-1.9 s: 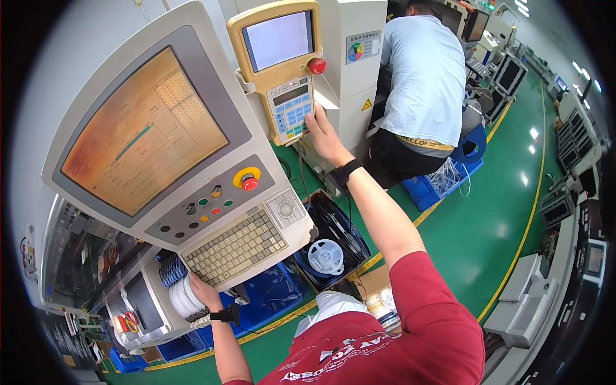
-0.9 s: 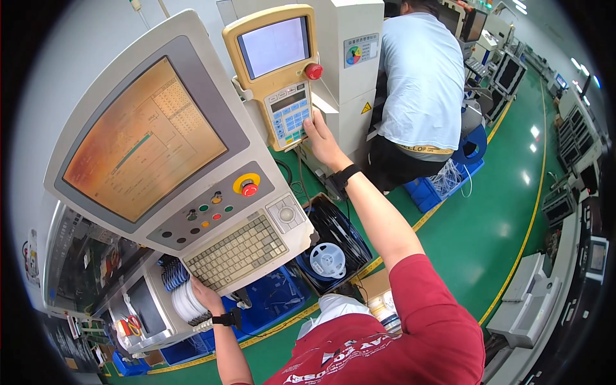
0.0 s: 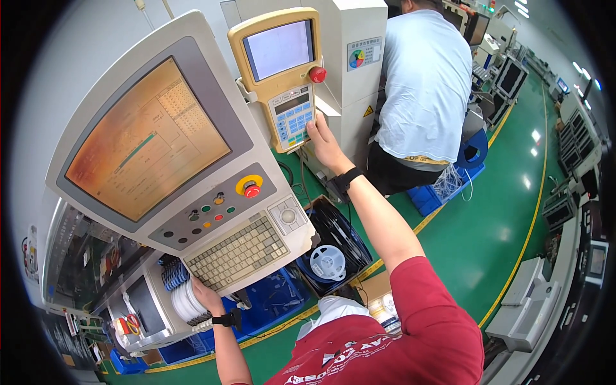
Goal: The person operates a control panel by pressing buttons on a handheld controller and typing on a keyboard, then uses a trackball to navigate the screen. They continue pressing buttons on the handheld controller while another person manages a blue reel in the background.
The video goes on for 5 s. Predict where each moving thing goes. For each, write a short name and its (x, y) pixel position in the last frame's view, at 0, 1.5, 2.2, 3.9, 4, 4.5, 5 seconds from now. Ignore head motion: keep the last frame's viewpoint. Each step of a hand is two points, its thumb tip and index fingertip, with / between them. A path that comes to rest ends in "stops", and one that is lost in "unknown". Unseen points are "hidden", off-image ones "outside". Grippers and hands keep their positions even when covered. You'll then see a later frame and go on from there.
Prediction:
right hand: (309, 122)/(302, 112) (309, 118)/(301, 115) (308, 117)/(300, 114) (309, 138)/(306, 111) (309, 138)/(306, 112) (308, 137)/(307, 112) (280, 204)/(294, 181)

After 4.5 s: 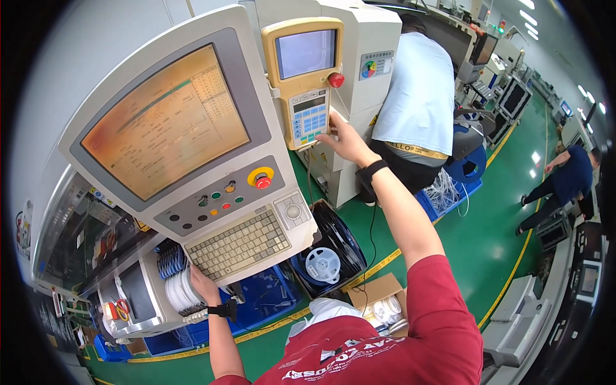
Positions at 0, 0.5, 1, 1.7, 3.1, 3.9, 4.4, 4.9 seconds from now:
right hand: (319, 138)/(320, 115) (286, 200)/(301, 179) (283, 209)/(303, 181) unknown

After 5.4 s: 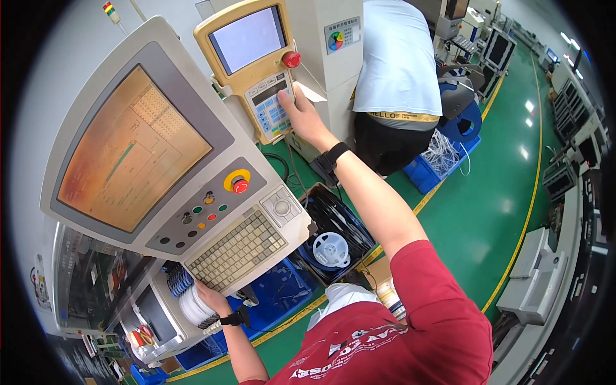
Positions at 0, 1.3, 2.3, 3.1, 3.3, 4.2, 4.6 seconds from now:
right hand: (280, 94)/(279, 92) (290, 100)/(282, 103) (290, 105)/(283, 97) (284, 110)/(282, 98) (278, 115)/(282, 101) stops

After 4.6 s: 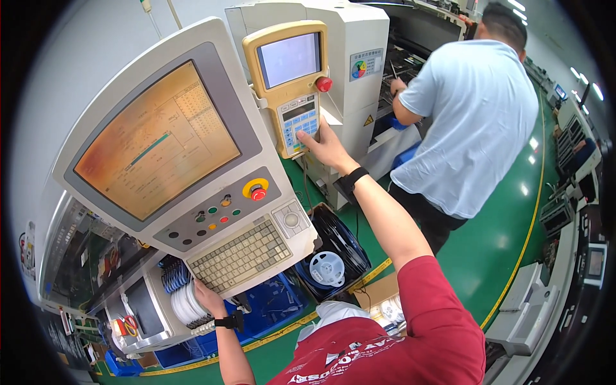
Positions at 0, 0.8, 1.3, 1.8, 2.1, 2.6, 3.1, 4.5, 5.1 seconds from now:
right hand: (299, 133)/(305, 121) (311, 143)/(314, 127) (313, 143)/(314, 126) (312, 143)/(313, 127) (313, 143)/(311, 123) (313, 142)/(310, 120) (304, 101)/(308, 85) (297, 136)/(306, 113) (295, 137)/(302, 115)

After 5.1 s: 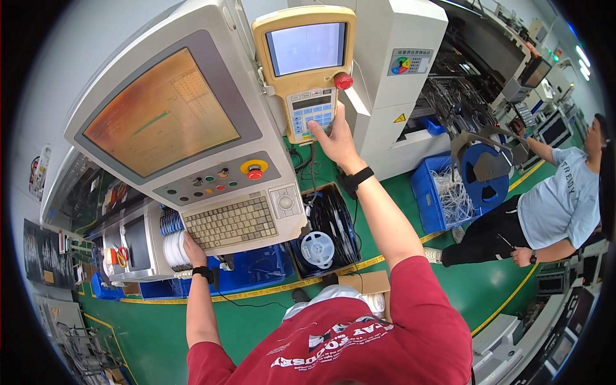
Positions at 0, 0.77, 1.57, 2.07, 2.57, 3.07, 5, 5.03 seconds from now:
right hand: (309, 122)/(323, 101) (312, 120)/(325, 101) (311, 121)/(325, 99) (311, 121)/(324, 98) (324, 133)/(328, 104) (324, 132)/(327, 110) (277, 194)/(300, 169) (277, 194)/(300, 169)

